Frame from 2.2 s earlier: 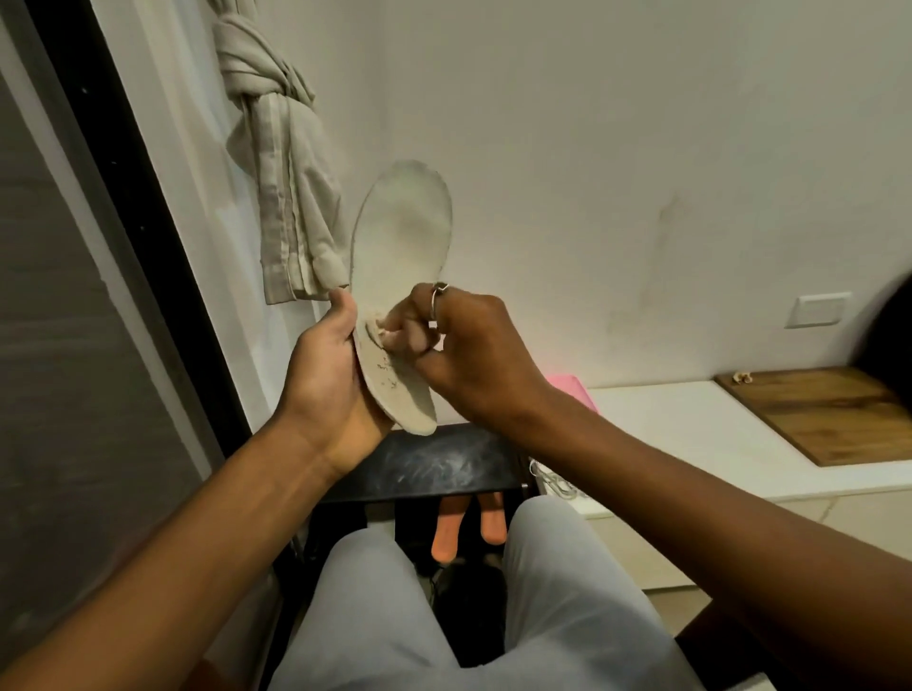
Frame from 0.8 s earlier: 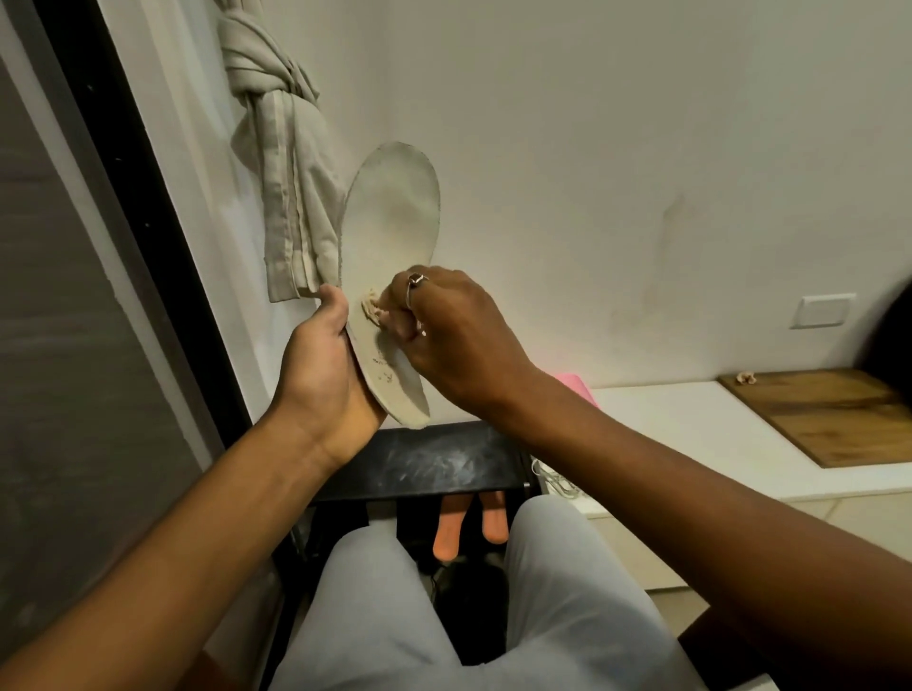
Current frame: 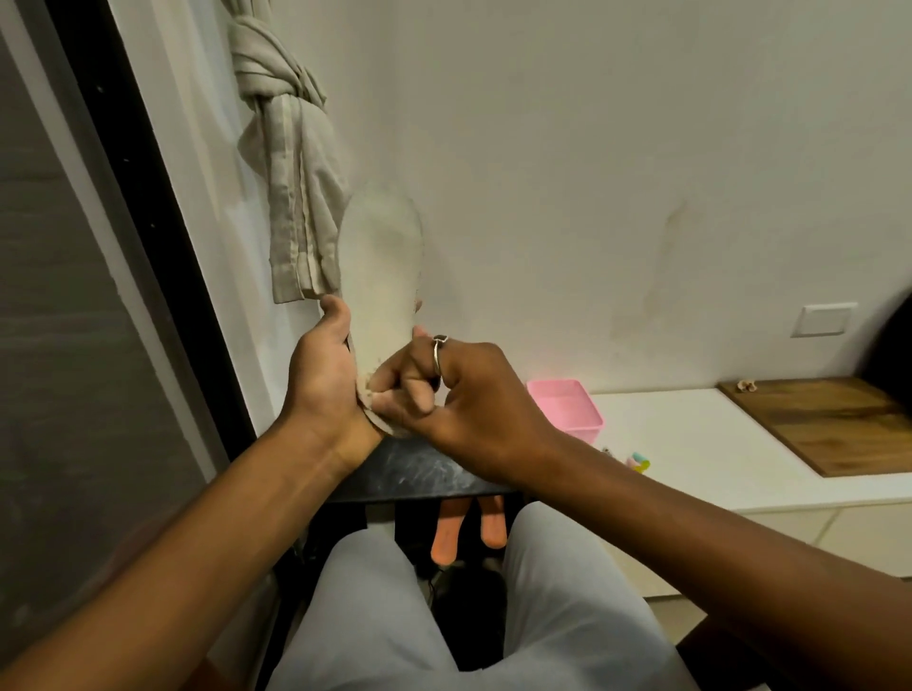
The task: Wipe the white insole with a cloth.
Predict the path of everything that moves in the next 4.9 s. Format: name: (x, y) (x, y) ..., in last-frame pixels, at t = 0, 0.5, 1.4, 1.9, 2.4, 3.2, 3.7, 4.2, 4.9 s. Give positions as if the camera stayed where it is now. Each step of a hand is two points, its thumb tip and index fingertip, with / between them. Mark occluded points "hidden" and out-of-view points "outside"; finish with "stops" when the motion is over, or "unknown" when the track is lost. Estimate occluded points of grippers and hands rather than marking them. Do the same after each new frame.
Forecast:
white insole with dark logo: (380, 305) (405, 304) (390, 305) (391, 281) (369, 290) (403, 291) (408, 293) (379, 305) (412, 301)
small crumpled cream cloth: (368, 390) (373, 375) (391, 359) (399, 322) (383, 367) (375, 320) (379, 322) (356, 381) (394, 316)
left hand: (331, 288)/(409, 303) (354, 295)/(440, 322) (339, 291)/(417, 292) (344, 284)/(425, 293) (320, 286)/(404, 287) (350, 297)/(437, 312) (356, 301)/(445, 320) (327, 287)/(418, 298) (367, 305)/(444, 314)
right hand: (383, 392)/(417, 402) (392, 372)/(430, 385) (409, 355)/(432, 373) (421, 323)/(438, 337) (403, 361)/(424, 375) (387, 326)/(418, 342) (392, 326)/(420, 344) (381, 372)/(410, 395) (406, 316)/(423, 330)

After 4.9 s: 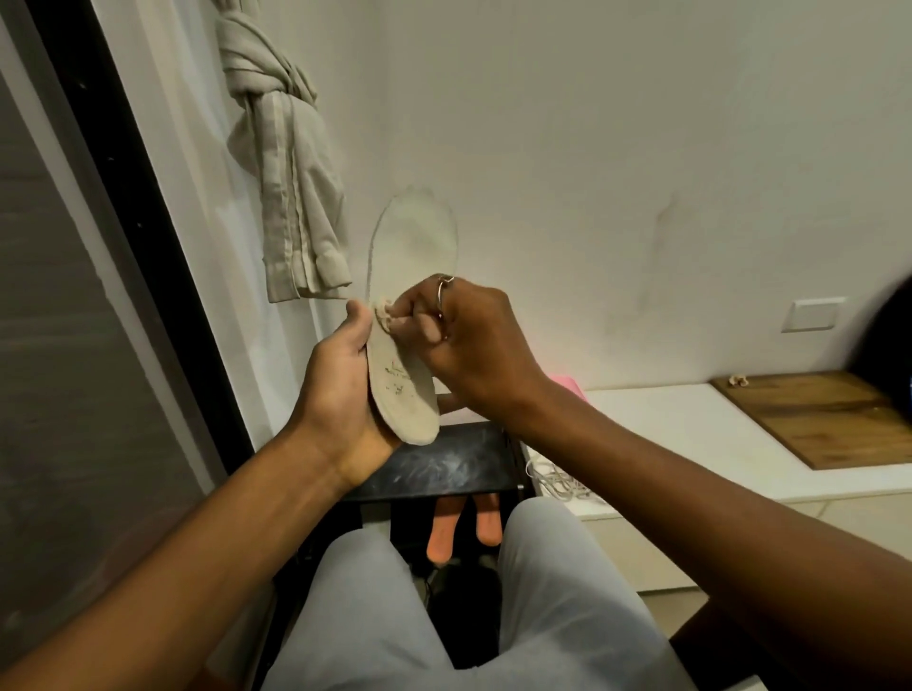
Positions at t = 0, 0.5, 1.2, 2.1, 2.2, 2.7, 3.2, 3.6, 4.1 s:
white insole with dark logo: (403, 299) (375, 292) (394, 292) (387, 310) (398, 301) (376, 312) (409, 300) (387, 307) (399, 307)
small crumpled cream cloth: (385, 315) (378, 367) (371, 326) (391, 370) (403, 354) (389, 401) (390, 330) (389, 378) (394, 398)
left hand: (357, 304)/(435, 312) (317, 290)/(406, 294) (343, 300)/(429, 314) (345, 296)/(431, 311) (354, 297)/(444, 308) (342, 295)/(429, 321) (364, 307)/(445, 319) (340, 295)/(423, 316) (355, 299)/(443, 325)
right hand: (397, 314)/(413, 328) (403, 364)/(420, 381) (383, 328)/(411, 343) (428, 364)/(429, 385) (430, 352)/(430, 367) (417, 390)/(431, 407) (404, 322)/(414, 334) (407, 370)/(425, 394) (417, 386)/(444, 400)

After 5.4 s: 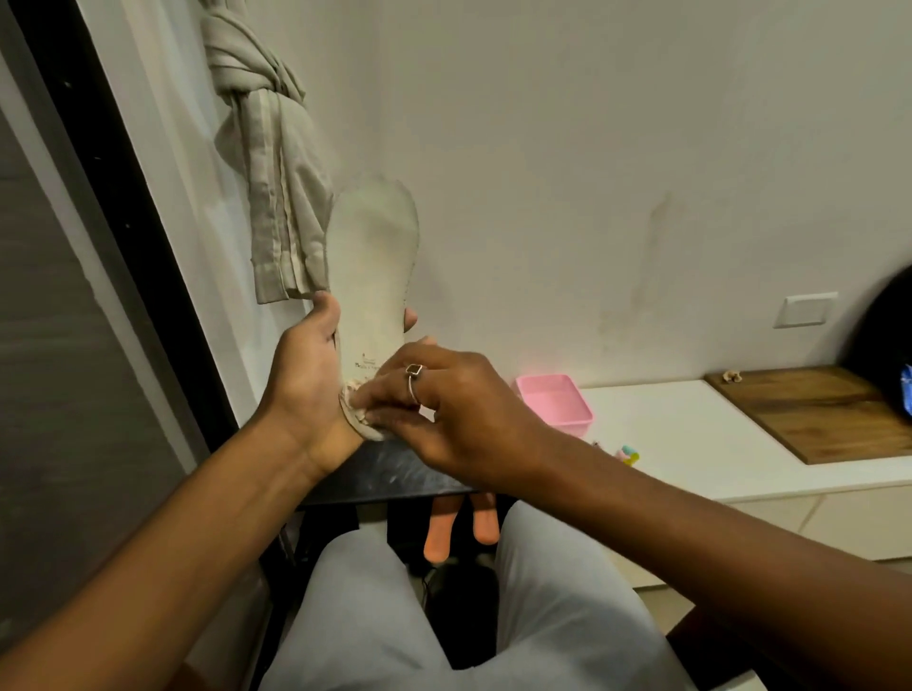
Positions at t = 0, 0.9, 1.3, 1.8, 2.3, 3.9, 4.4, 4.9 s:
white insole with dark logo: (370, 305) (383, 291) (376, 303) (378, 303) (375, 297) (318, 601) hidden hidden
small crumpled cream cloth: (355, 403) (370, 332) (359, 399) (369, 374) (380, 347) (390, 430) (402, 425) (404, 420)
left hand: (317, 286)/(404, 311) (333, 291)/(414, 307) (324, 290)/(411, 312) (328, 293)/(406, 307) (322, 297)/(397, 300) (316, 568)/(313, 578) unknown
right hand: (378, 412)/(361, 390) (378, 331)/(370, 317) (374, 399)/(360, 385) (382, 380)/(372, 363) (392, 358)/(383, 341) (393, 414)/(392, 437) (403, 410)/(396, 428) (406, 406)/(398, 425)

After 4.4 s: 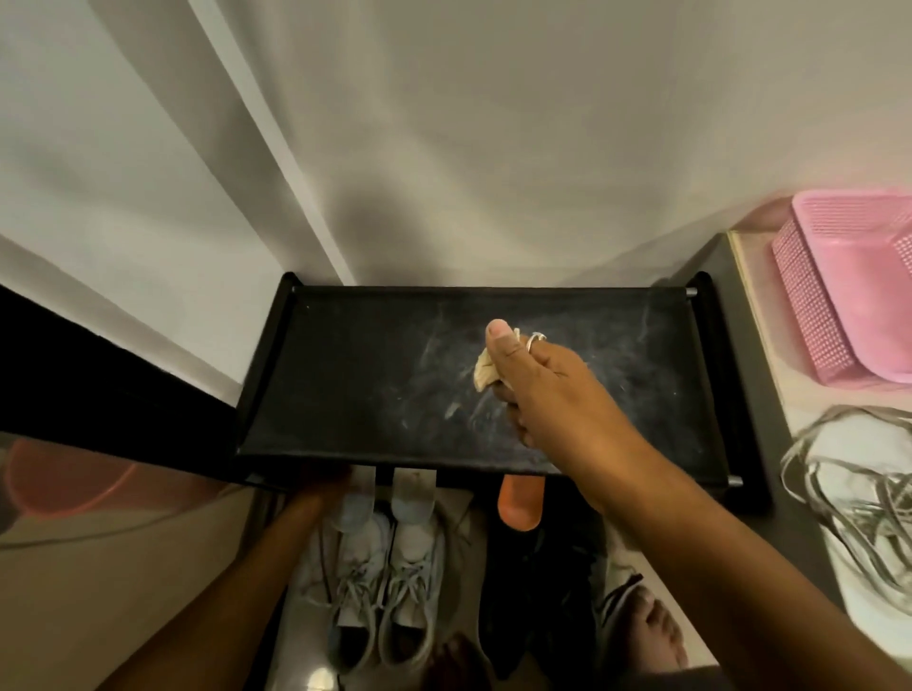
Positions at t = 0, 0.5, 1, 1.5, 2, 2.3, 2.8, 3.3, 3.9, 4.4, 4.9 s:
white insole with red logo: (413, 493) (413, 493) (442, 502) (452, 590) hidden hidden hidden hidden hidden hidden hidden
small crumpled cream cloth: (487, 369) (493, 361) (485, 370) (475, 391) hidden hidden hidden hidden hidden hidden hidden
right hand: (492, 317)/(467, 382) (501, 308)/(476, 381) (501, 318)/(480, 396) (507, 376)/(484, 406) unknown

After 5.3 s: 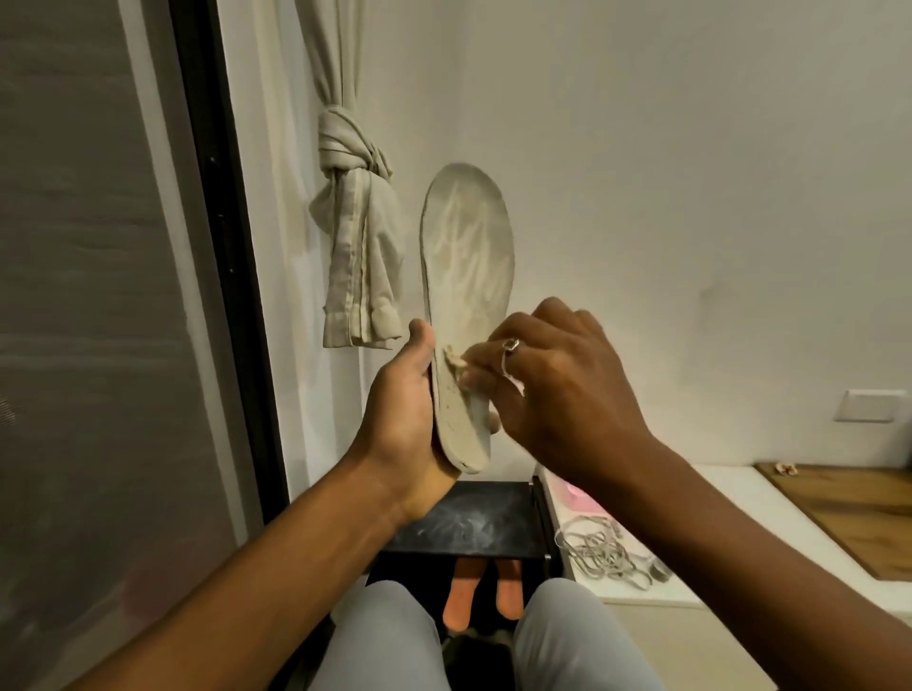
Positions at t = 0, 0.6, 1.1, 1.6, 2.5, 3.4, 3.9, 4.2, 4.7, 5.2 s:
white insole with red logo: (465, 316) (443, 315) (470, 328) (492, 347) (464, 377) (475, 388) (488, 390) (466, 404) (462, 404) (470, 411)
small crumpled cream cloth: (456, 363) (436, 405) (446, 384) (482, 309) (448, 324) (459, 349) (480, 307) (441, 354) (446, 298) (450, 301)
left hand: (416, 323)/(504, 341) (399, 310)/(488, 340) (431, 322)/(525, 359) (457, 326)/(527, 338) (437, 316)/(517, 339) (451, 324)/(523, 358) (458, 332)/(531, 359) (422, 318)/(505, 332) (434, 322)/(504, 331) (442, 326)/(512, 348)
right hand: (468, 369)/(465, 356) (446, 421)/(445, 407) (451, 393)/(451, 383) (490, 319)/(497, 308) (457, 335)/(461, 324) (466, 363)/(468, 349) (487, 312)/(490, 304) (448, 362)/(448, 348) (447, 307)/(450, 299) (455, 307)/(458, 299)

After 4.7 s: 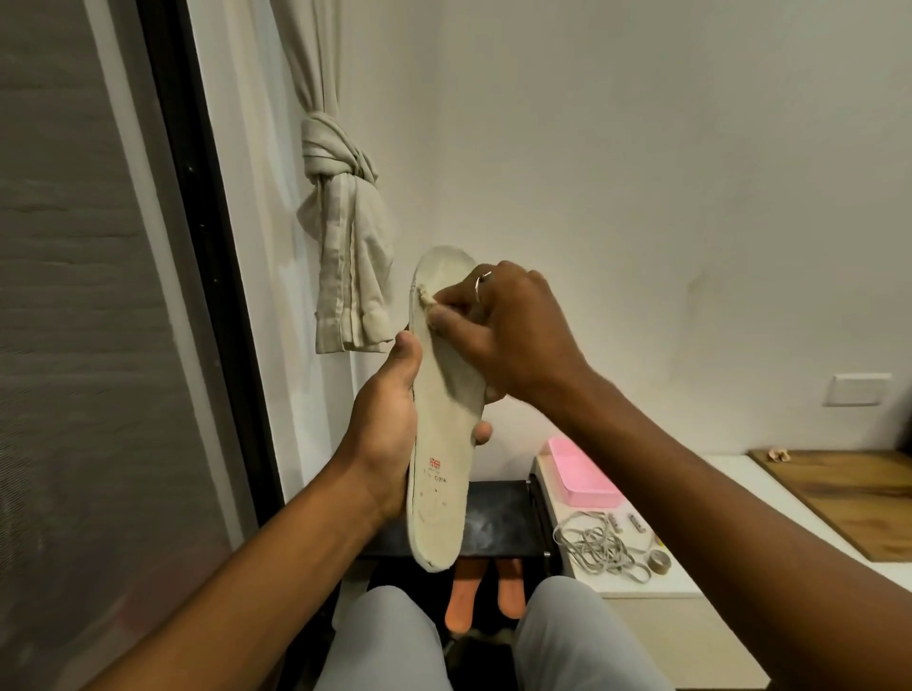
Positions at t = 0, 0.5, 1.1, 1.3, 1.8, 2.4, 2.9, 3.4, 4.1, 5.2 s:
white insole with red logo: (447, 406) (456, 412) (450, 411) (467, 411) stops
small crumpled cream cloth: (428, 301) (432, 304) (423, 322) (466, 271) (438, 288) (445, 299) (462, 306) (467, 269) (457, 266) (449, 300)
left hand: (416, 324)/(486, 331) (424, 329)/(496, 348) (425, 329)/(480, 337) (435, 338)/(493, 348) (437, 333)/(485, 333) (432, 332)/(480, 328) (436, 332)/(482, 328) (441, 337)/(488, 337) (445, 335)/(488, 326) (438, 332)/(479, 320)
right hand: (429, 309)/(433, 301) (437, 309)/(440, 301) (431, 334)/(432, 324) (470, 274)/(471, 272) (444, 292)/(445, 292) (451, 305)/(453, 302) (470, 313)/(476, 309) (470, 278)/(472, 274) (463, 271)/(463, 268) (455, 309)/(457, 299)

